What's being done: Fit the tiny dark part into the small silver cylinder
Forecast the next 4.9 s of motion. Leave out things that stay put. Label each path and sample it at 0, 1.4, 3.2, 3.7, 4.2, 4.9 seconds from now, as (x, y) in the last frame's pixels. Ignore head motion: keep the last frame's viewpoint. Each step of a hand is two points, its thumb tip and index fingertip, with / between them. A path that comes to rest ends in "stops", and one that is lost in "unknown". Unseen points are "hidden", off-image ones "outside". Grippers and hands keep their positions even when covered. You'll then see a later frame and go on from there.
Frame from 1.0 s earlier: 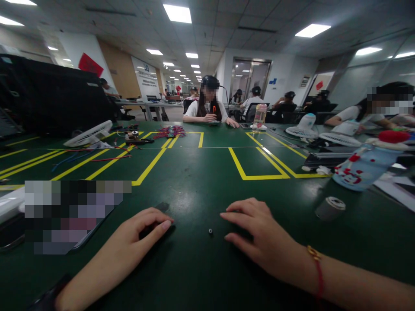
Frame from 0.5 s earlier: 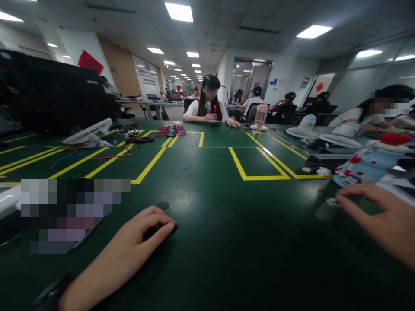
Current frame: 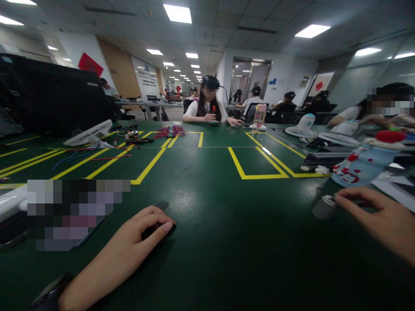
small silver cylinder: (324, 206) (224, 218) (328, 207) (328, 207) (321, 201) (217, 222)
left hand: (174, 225)/(176, 228) (215, 216)/(220, 216) (169, 227)/(177, 217) (170, 227)/(177, 217) (170, 227)/(177, 217) (216, 218)/(224, 217)
right hand: (337, 199)/(338, 196) (227, 235)/(222, 209) (335, 195)/(334, 194) unknown

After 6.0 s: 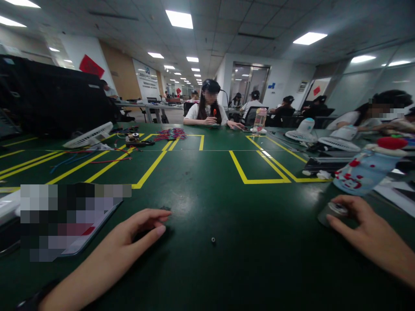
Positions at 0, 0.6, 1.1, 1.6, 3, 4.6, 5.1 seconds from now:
small silver cylinder: (332, 214) (335, 216) (335, 216) (335, 216) (242, 219) (338, 216) (338, 216)
left hand: (164, 229)/(171, 215) (168, 230)/(174, 220) (170, 235)/(176, 226) (169, 237)/(176, 227) (203, 238)/(213, 225) (169, 252)/(175, 214) (167, 252)/(175, 216)
right hand: (329, 214)/(334, 202) (237, 230)/(232, 228) unknown

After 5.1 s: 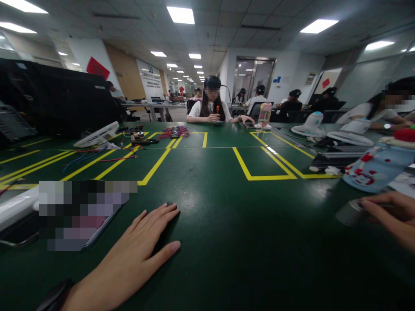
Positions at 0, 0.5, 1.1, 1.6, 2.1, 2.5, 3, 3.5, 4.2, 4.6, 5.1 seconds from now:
small silver cylinder: (350, 213) (300, 218) (229, 225) (234, 229) (354, 209) (361, 213) (361, 213) (361, 213) (223, 226) (235, 223) (314, 197)
tiny dark ring-shaped part: hidden hidden (229, 220) (223, 234) (220, 237) hidden hidden hidden (224, 220) (217, 215) (218, 234)

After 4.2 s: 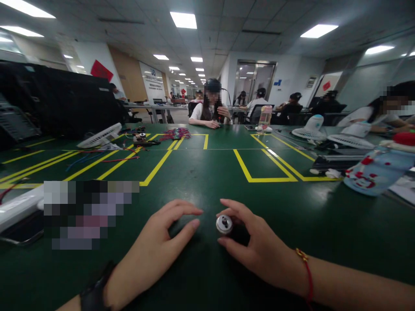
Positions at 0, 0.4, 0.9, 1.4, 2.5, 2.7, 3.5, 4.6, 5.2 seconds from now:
small silver cylinder: (224, 226) (235, 224) (313, 199) (344, 207) (344, 207) (345, 207) (227, 223) hidden (369, 208)
tiny dark ring-shaped part: (224, 221) (218, 216) (218, 235) (218, 235) (218, 235) (218, 235) (218, 235) (218, 235) hidden
left hand: (199, 221)/(206, 214) (216, 218)/(221, 219) (191, 221)/(199, 213) (187, 220)/(192, 218) (186, 222)/(192, 222) (187, 222)/(193, 222) (226, 218)/(231, 217) (188, 221)/(193, 213) (187, 222)/(192, 217)
right hand: (225, 244)/(221, 205) (234, 240)/(230, 216) (306, 203)/(314, 191) (244, 238)/(234, 217) (351, 198)/(354, 200) (348, 209)/(354, 196) (230, 239)/(231, 205) (342, 204)/(366, 182) (275, 204)/(268, 202)

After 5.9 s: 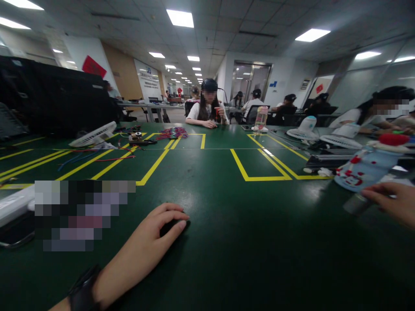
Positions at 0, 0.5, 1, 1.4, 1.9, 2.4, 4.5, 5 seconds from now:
small silver cylinder: (356, 204) (317, 194) (227, 220) (230, 221) (251, 212) (360, 205) hidden (228, 223)
tiny dark ring-shaped part: hidden hidden (227, 215) (218, 210) (216, 231) (216, 231) hidden (227, 218)
left hand: (186, 222)/(191, 217) (187, 223)/(192, 218) (206, 218)/(212, 208) (218, 215)/(224, 215) (205, 225)/(213, 216) (186, 222)/(193, 215) (183, 227)/(191, 220) (190, 225)/(197, 217)
right hand: (361, 190)/(370, 194) (318, 200)/(315, 184) (230, 240)/(229, 195) (232, 237)/(224, 210) (254, 223)/(249, 197) (340, 204)/(359, 185) unknown

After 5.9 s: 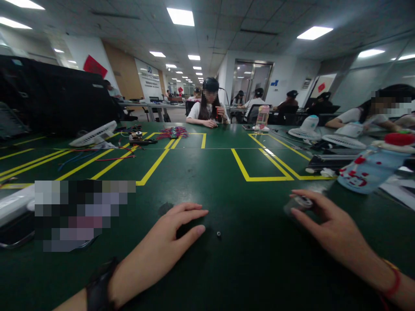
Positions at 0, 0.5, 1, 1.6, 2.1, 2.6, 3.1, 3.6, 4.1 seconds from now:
small silver cylinder: (298, 206) (353, 207) (353, 207) (353, 207) (353, 207) (276, 213) (225, 218) (227, 220) (307, 197)
tiny dark ring-shaped part: (219, 234) (219, 234) hidden hidden hidden hidden (226, 213) (215, 220) (213, 230)
left hand: (202, 226)/(210, 212) (188, 219)/(193, 214) (191, 221)/(195, 216) (190, 224)/(196, 219) (190, 224)/(196, 220) (191, 223)/(198, 222) (198, 221)/(205, 214) (213, 221)/(218, 219) (183, 227)/(193, 210)
right hand: (296, 212)/(296, 192) (291, 212)/(290, 189) (264, 222)/(254, 214) (346, 185)/(343, 178) unknown

